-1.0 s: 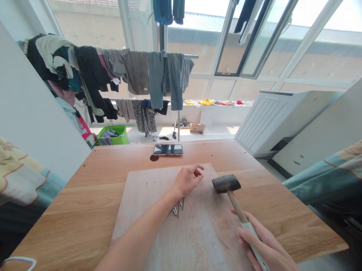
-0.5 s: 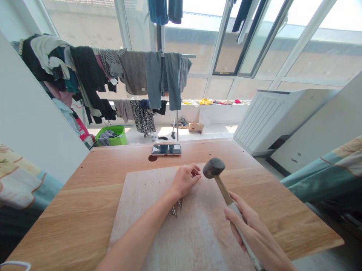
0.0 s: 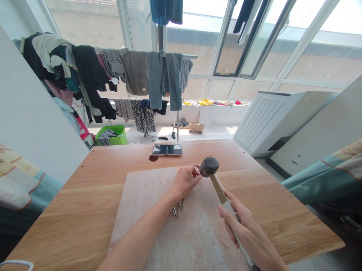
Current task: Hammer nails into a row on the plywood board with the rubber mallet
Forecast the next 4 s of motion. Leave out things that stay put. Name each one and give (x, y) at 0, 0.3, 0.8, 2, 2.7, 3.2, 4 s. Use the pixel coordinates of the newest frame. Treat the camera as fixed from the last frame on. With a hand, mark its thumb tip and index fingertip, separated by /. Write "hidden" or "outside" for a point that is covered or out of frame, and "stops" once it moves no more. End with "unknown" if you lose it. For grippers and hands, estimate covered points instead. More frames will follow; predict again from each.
rubber mallet: (222, 196) (222, 197) (228, 204) (229, 206) (229, 207) (228, 206) (214, 194)
steel nail: hidden hidden hidden (197, 179) (193, 173) stops
left hand: (199, 177)/(203, 171) (200, 178)/(204, 171) (185, 201)/(187, 196) (190, 181)/(190, 186) (192, 173)/(195, 172) (192, 177)/(195, 177) (190, 177)/(195, 173)
right hand: (219, 204)/(217, 190) (219, 205)/(217, 192) (228, 215)/(226, 203) (226, 215)/(223, 205) (226, 214)/(224, 205) (227, 214)/(223, 205) (212, 201)/(209, 190)

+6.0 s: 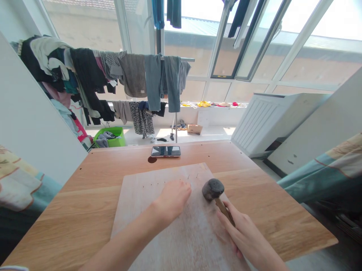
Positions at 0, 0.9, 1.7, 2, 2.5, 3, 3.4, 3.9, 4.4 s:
rubber mallet: (227, 215) (219, 214) (222, 213) (208, 196) (200, 198) (210, 212) (212, 212) (212, 213) (205, 206)
steel nail: hidden hidden hidden hidden hidden hidden (180, 190) (172, 176) (172, 177)
left hand: (178, 199)/(184, 197) (179, 179)/(181, 178) (180, 179)/(182, 179) (179, 179)/(182, 179) (178, 180)/(183, 179) (172, 208)/(177, 205) (177, 191)/(182, 192) (171, 178)/(174, 178) (172, 179)/(174, 175)
right hand: (217, 212)/(215, 207) (211, 204)/(207, 208) (214, 205)/(207, 201) (198, 188)/(193, 186) (191, 189)/(187, 185) (203, 206)/(199, 199) (203, 208)/(199, 200) (203, 208)/(200, 202) (196, 200)/(192, 194)

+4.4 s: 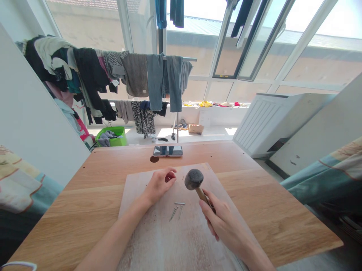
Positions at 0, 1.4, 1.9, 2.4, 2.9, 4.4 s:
rubber mallet: (208, 206) (198, 200) (213, 213) (213, 214) (210, 211) (201, 205)
left hand: (174, 179)/(177, 175) (175, 179)/(175, 172) (179, 205)/(185, 208) (166, 180)/(169, 180) (165, 181)/(168, 182) (168, 200)/(170, 195)
right hand: (199, 200)/(194, 193) (191, 193)/(185, 186) (204, 209)/(200, 203) (205, 209)/(201, 203) (200, 207)/(197, 201) (191, 200)/(187, 195)

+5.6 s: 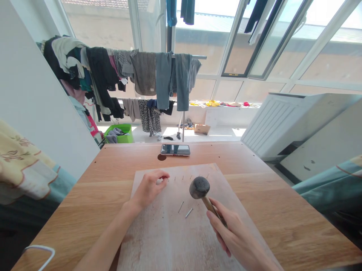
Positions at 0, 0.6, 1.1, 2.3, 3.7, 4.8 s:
rubber mallet: (215, 215) (206, 206) (187, 199) (209, 216) (180, 194) (218, 206)
left hand: (166, 179)/(169, 179) (167, 179)/(171, 179) (164, 181)/(168, 178) (171, 203)/(178, 206) (161, 180)/(163, 178) (194, 222)/(195, 217)
right hand: (206, 210)/(200, 204) (196, 199)/(191, 195) (177, 191)/(173, 190) (200, 212)/(195, 210) (171, 187)/(165, 183) (207, 200)/(203, 195)

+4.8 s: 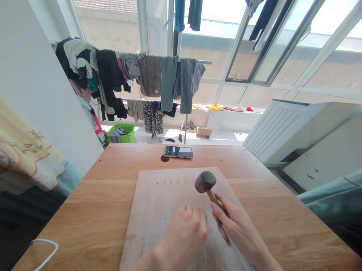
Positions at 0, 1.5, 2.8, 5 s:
rubber mallet: (221, 209) (195, 206) (227, 223) (215, 225)
plywood board: (188, 221) (188, 221) (188, 221) (245, 209)
steel nail: hidden (157, 180) (219, 170) (219, 170)
left hand: (196, 224)/(197, 219) (156, 181)/(159, 180) (158, 182)/(158, 172) (217, 232)/(204, 202)
right hand: (210, 202)/(205, 197) (185, 199)/(179, 196) (221, 211)/(216, 218) unknown

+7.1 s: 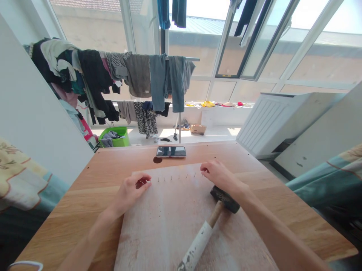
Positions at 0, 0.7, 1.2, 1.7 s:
left hand: (150, 182)/(151, 181) (157, 180)/(160, 180) (161, 176)/(161, 179) (164, 176)/(167, 177)
right hand: (198, 171)/(198, 168) (191, 173)/(190, 168) (187, 177)/(187, 173) (179, 179)/(179, 174)

